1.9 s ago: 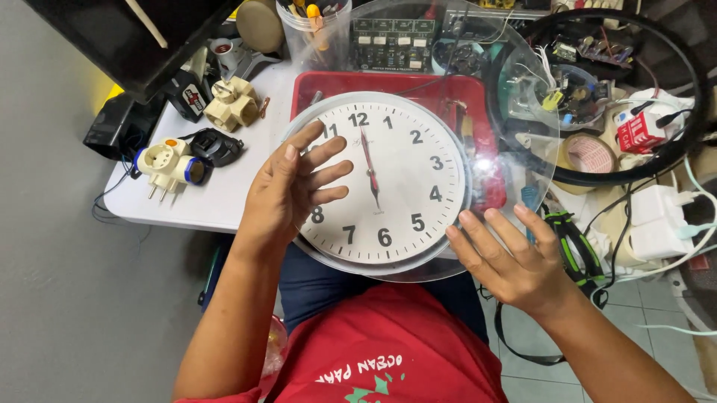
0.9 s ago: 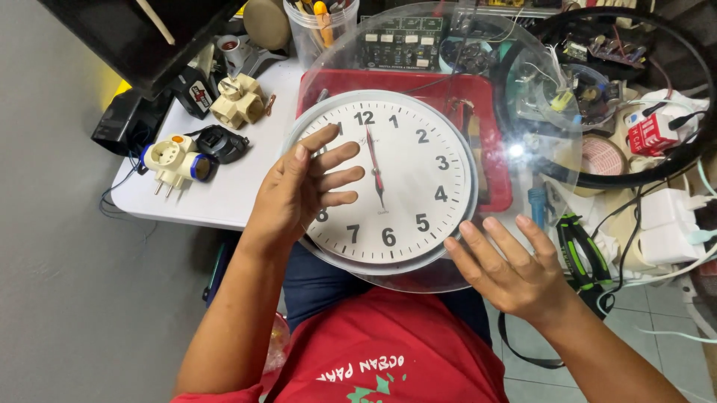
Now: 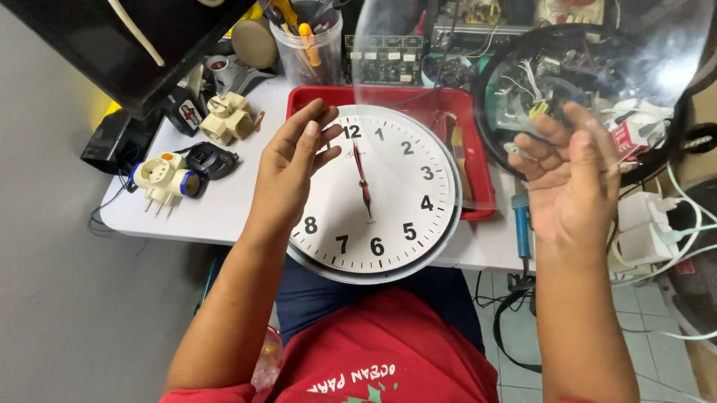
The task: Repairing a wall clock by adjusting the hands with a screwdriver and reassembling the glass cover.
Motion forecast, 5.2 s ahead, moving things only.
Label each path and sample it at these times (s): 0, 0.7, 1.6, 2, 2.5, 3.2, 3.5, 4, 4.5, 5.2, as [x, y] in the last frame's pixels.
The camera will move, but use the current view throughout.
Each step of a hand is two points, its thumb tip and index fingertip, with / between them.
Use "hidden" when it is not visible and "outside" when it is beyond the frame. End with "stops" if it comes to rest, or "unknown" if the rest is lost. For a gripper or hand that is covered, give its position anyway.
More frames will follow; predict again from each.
round clear glass cover: [527, 45] [457, 79] [448, 83] [448, 84] [398, 144] [363, 185] stops
left hand: [313, 126]/[320, 102] [306, 137]/[311, 129] [302, 142]/[306, 133] [302, 142]/[307, 135] [283, 166]/[283, 154] [268, 206]/[262, 191] [269, 204]/[264, 190] [270, 203]/[265, 188] stops
right hand: [582, 135]/[567, 109] [533, 152]/[518, 128] [542, 142]/[508, 125] [541, 141]/[508, 125] [503, 144]/[507, 123] [451, 176]/[453, 161] [450, 176]/[455, 163] [450, 175]/[454, 159] [450, 171]/[452, 157] [449, 168]/[452, 154]

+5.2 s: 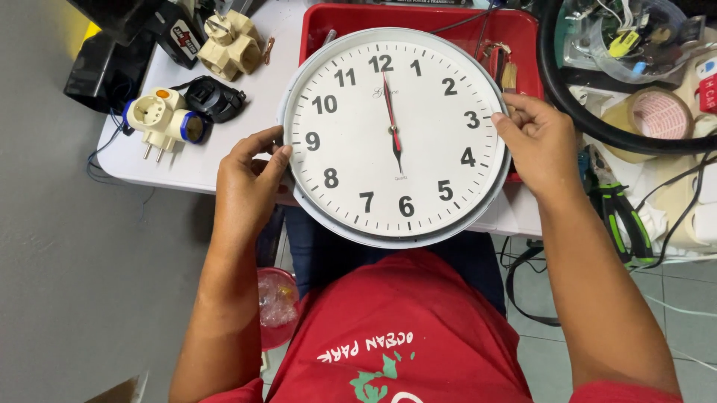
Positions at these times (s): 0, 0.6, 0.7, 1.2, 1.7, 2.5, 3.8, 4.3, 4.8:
black clock frame ring: [656, 45] [656, 45] [656, 45] [684, 30] [701, 0] [413, 132] [402, 139] [402, 136] [400, 129]
white wall clock body: [394, 135] [394, 135] [394, 135] [394, 135] [394, 135] [394, 135] [394, 135] [403, 136] [408, 127]
left hand: [289, 148]/[282, 130] [287, 150]/[284, 131] [286, 148]/[283, 129] [286, 150]/[283, 131] [285, 149]/[283, 130] [263, 129]/[283, 135] [297, 139]/[289, 141] [296, 122]/[294, 130] [304, 116]/[299, 107]
right hand: [497, 118]/[503, 99] [591, 128]/[593, 113] [602, 150]/[622, 128] [608, 155]/[618, 135] [582, 171]/[594, 152] [382, 236]/[378, 209] [412, 252]/[405, 194] [405, 253]/[408, 189] [413, 243]/[412, 189]

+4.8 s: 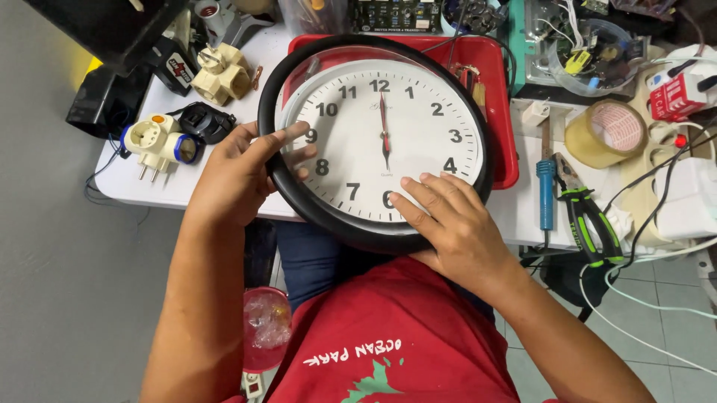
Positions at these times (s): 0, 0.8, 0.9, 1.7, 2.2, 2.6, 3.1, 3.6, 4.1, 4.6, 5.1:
round clear glass cover: [376, 139] [446, 87] [525, 42] [512, 41] [434, 80] [412, 104] [402, 112] [407, 121] [411, 137] [411, 142] [409, 154]
black clock frame ring: [375, 142] [446, 87] [530, 36] [518, 26] [440, 62] [413, 91] [404, 96] [408, 109] [411, 133] [411, 140] [409, 152]
left hand: [286, 133]/[283, 126] [261, 44]/[303, 21] [289, 55]/[312, 38] [293, 50]/[372, 51] [266, 101]/[315, 85] [309, 153]/[317, 114] [271, 136]/[303, 115] [275, 132]/[310, 122] [267, 136]/[313, 126] [290, 144]/[318, 135] [297, 156]/[326, 140]
right hand: [395, 249]/[390, 197] [472, 171]/[476, 159] [517, 138]/[523, 109] [576, 133]/[573, 102] [524, 147]/[513, 128] [523, 149]/[503, 134] [522, 162]/[479, 152] [561, 142]/[541, 121] [557, 159]/[512, 149] [528, 173]/[512, 159] [537, 169]/[512, 163]

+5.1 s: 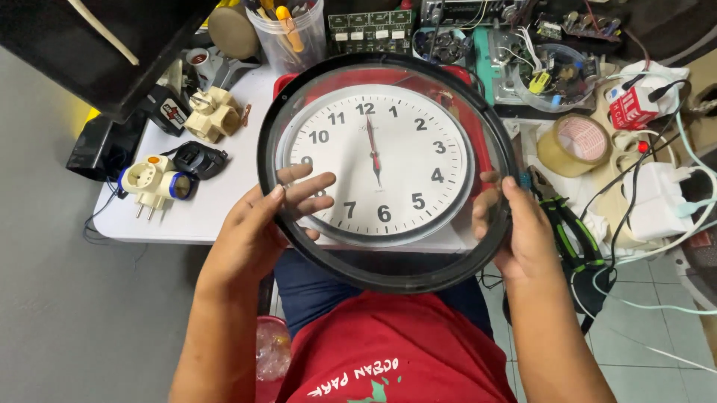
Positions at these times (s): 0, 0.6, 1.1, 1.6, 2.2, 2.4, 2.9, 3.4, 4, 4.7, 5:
round clear glass cover: [388, 175] [387, 155] [389, 151] [395, 165] [398, 149] [399, 149] [395, 142] [399, 142] [412, 106] [416, 142] [421, 174]
black clock frame ring: [388, 174] [387, 154] [389, 150] [395, 165] [398, 149] [399, 149] [395, 142] [399, 142] [412, 106] [416, 142] [421, 174]
left hand: [282, 185]/[310, 167] [281, 177]/[301, 155] [266, 166]/[295, 154] [293, 179]/[306, 143] [293, 177]/[301, 150] [294, 175]/[299, 150] [302, 192]/[293, 162] [303, 185]/[296, 170] [332, 197]/[326, 177] [319, 220]/[316, 201] [317, 237]/[320, 213]
right hand: [509, 181]/[486, 176] [495, 187]/[478, 182] [511, 163]/[518, 130] [512, 150]/[509, 126] [525, 156]/[525, 122] [523, 152]/[512, 134] [497, 171]/[489, 140] [505, 159]/[494, 138] [515, 142]/[506, 129] [557, 134]/[536, 121] [543, 145]/[531, 125]

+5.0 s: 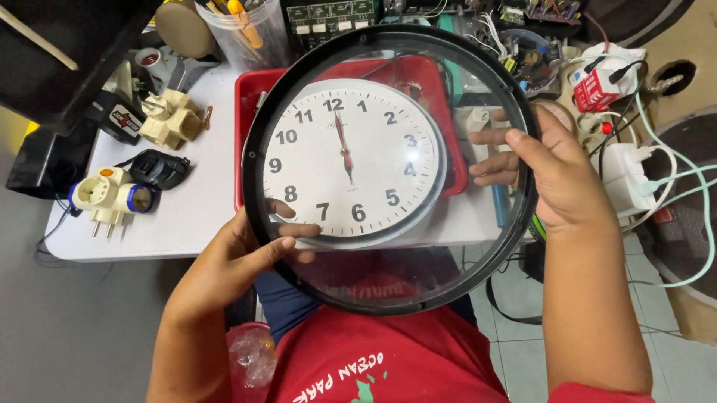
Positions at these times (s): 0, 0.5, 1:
round clear glass cover: [390, 170] [385, 176] [386, 234]
black clock frame ring: [390, 170] [385, 176] [386, 234]
left hand: [287, 243]/[290, 217] [282, 222]/[289, 209] [287, 240]/[299, 238]
right hand: [509, 134]/[497, 114] [498, 141]/[486, 130] [461, 156]/[453, 155]

